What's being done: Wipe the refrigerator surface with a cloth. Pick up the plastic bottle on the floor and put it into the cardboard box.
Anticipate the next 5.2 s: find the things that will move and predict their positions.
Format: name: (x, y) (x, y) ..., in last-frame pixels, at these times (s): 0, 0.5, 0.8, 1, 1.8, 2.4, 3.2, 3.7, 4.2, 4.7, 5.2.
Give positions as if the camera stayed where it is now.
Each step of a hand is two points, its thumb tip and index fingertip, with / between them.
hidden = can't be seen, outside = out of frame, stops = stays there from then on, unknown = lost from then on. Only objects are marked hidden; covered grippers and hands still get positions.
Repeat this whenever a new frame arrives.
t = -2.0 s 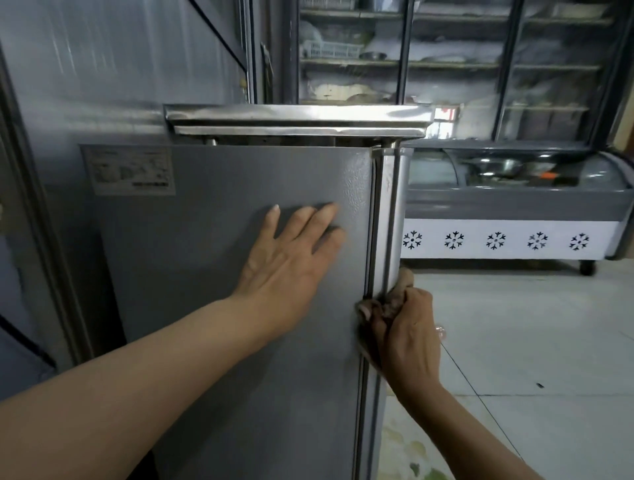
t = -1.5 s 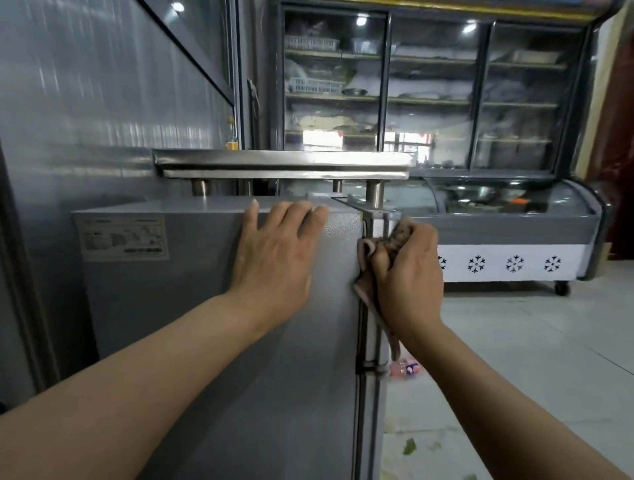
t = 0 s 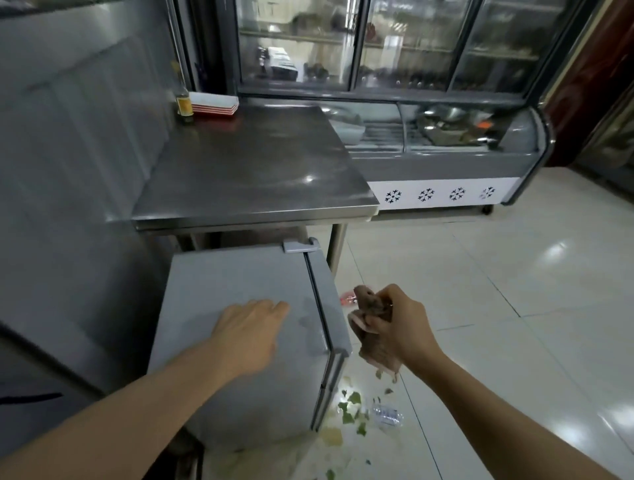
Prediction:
brown cloth: (372, 332) (366, 203) (342, 169) (335, 192) (342, 195) (342, 195) hidden hidden hidden hidden hidden
red-capped bottle with red and white label: hidden hidden hidden hidden outside outside outside outside outside outside (403, 444)
clear white-capped bottle with blue label: hidden hidden hidden hidden outside outside outside outside outside outside (446, 427)
left hand: (275, 331)/(285, 305) (312, 239)/(312, 222) (313, 218)/(315, 206) (306, 224)/(307, 211) (261, 385)/(257, 346) outside outside outside outside outside (421, 471)/(391, 443)
right hand: (369, 314)/(373, 305) (371, 198)/(365, 194) (344, 173)/(343, 161) (338, 197)/(333, 178) (331, 345)/(309, 299) outside outside outside outside outside (458, 448)/(464, 410)

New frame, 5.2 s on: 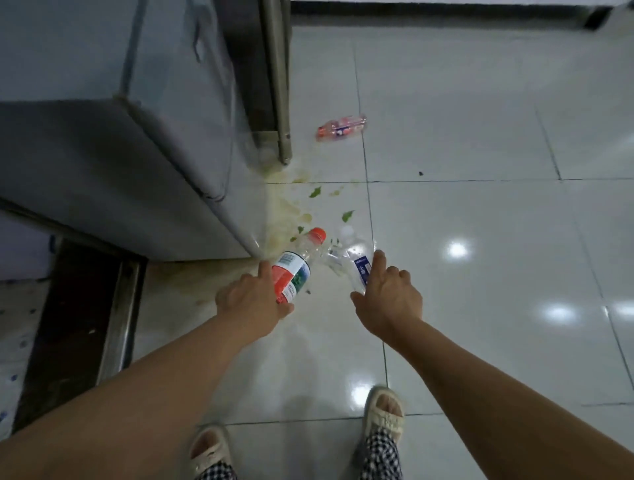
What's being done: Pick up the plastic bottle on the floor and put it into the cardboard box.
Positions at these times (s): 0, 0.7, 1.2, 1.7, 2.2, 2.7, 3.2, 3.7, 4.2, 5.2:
red-capped bottle with red and white label: (293, 271) (398, 122) (364, 109) (350, 141) (335, 153) stops
clear white-capped bottle with blue label: (358, 262) (455, 124) (414, 98) (389, 115) (366, 131) (375, 132) stops
clear white-capped bottle with pale blue label: (332, 257) (332, 257) (332, 257) (332, 257) (332, 257) (332, 257) (332, 257) (332, 257) (329, 252) (351, 168)
left hand: (292, 298)/(267, 265) (415, 129)/(384, 115) (385, 100)/(358, 101) (372, 126)/(355, 137) (358, 140)/(345, 151) (366, 126)/(347, 131) (365, 160)/(343, 168) (359, 245)/(341, 253) (346, 249)/(330, 263) (365, 171)/(349, 177)
right hand: (352, 283)/(381, 244) (468, 124)/(488, 93) (424, 83)/(431, 67) (394, 104)/(399, 93) (374, 125)/(378, 116) (389, 121)/(381, 108) (382, 140)/(366, 128) (372, 218)/(355, 209) (371, 232)/(354, 226) (378, 150)/(371, 134)

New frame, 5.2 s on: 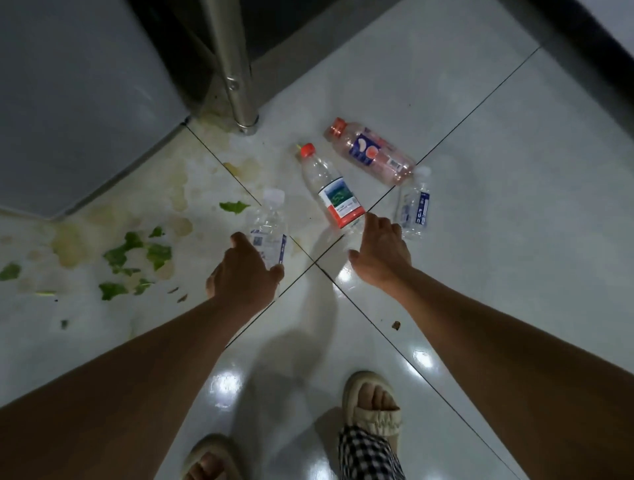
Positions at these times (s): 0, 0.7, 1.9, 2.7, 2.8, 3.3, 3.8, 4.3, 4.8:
red-capped bottle with red and white label: (333, 190) (319, 200) hidden hidden hidden hidden hidden hidden hidden
clear white-capped bottle with pale blue label: (267, 235) (263, 220) hidden hidden hidden hidden hidden hidden hidden
left hand: (281, 262)/(247, 244) (273, 246)/(243, 228) unknown
right hand: (352, 247)/(369, 212) (334, 235)/(351, 203) unknown

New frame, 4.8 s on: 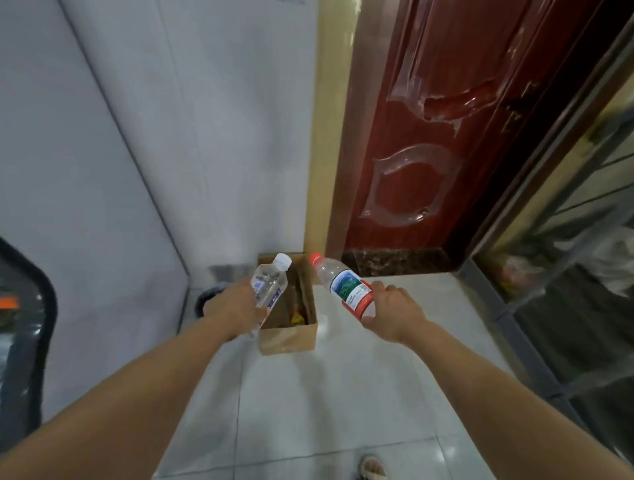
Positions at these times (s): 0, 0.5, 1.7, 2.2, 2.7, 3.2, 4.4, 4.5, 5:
red-capped bottle with red and white label: (347, 287) (339, 213) (292, 239) (287, 279) (285, 293) (292, 282) (292, 282) (292, 282) hidden
clear white-capped bottle with pale blue label: (267, 285) (291, 239) (291, 279) (287, 310) (288, 315) (297, 328) (297, 328) (297, 328) hidden
left hand: (265, 308)/(251, 287) (299, 243)/(282, 238) (301, 264)/(292, 276) (294, 299)/(286, 310) (290, 307)/(286, 316) (285, 296)/(276, 301) (309, 312)/(289, 328) (318, 349)/(295, 368) outside
right hand: (358, 318)/(371, 284) (354, 229)/(356, 214) (306, 242)/(295, 237) (296, 283)/(288, 275) (293, 297)/(284, 288) (300, 284)/(285, 281) (303, 265)/(279, 274) (305, 289)/(282, 298) outside

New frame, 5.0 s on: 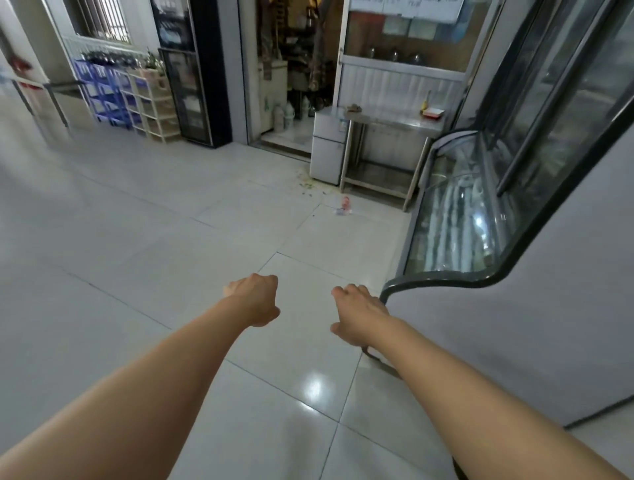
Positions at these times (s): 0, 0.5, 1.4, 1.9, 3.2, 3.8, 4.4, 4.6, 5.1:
clear white-capped bottle with blue label: (341, 212) (341, 212) (341, 212) (341, 212) (341, 212) (341, 212) (345, 213) (347, 204) (365, 165)
pink plastic bottle: (346, 203) (346, 203) (346, 203) (346, 203) (346, 203) (346, 203) (344, 202) (343, 194) (356, 156)
left hand: (274, 303)/(270, 286) (260, 193)/(257, 185) (274, 128)/(274, 125) (294, 116)/(294, 114) (342, 158)/(345, 159) (342, 196)/(349, 197) (343, 202)/(349, 204) (341, 195)/(349, 195) (355, 158)/(363, 156)
right hand: (331, 318)/(336, 295) (302, 204)/(306, 195) (299, 137)/(304, 133) (314, 122)/(320, 119) (347, 167)/(352, 170) (341, 203)/(348, 207) (341, 210)/(352, 212) (344, 203)/(355, 204) (361, 164)/(371, 165)

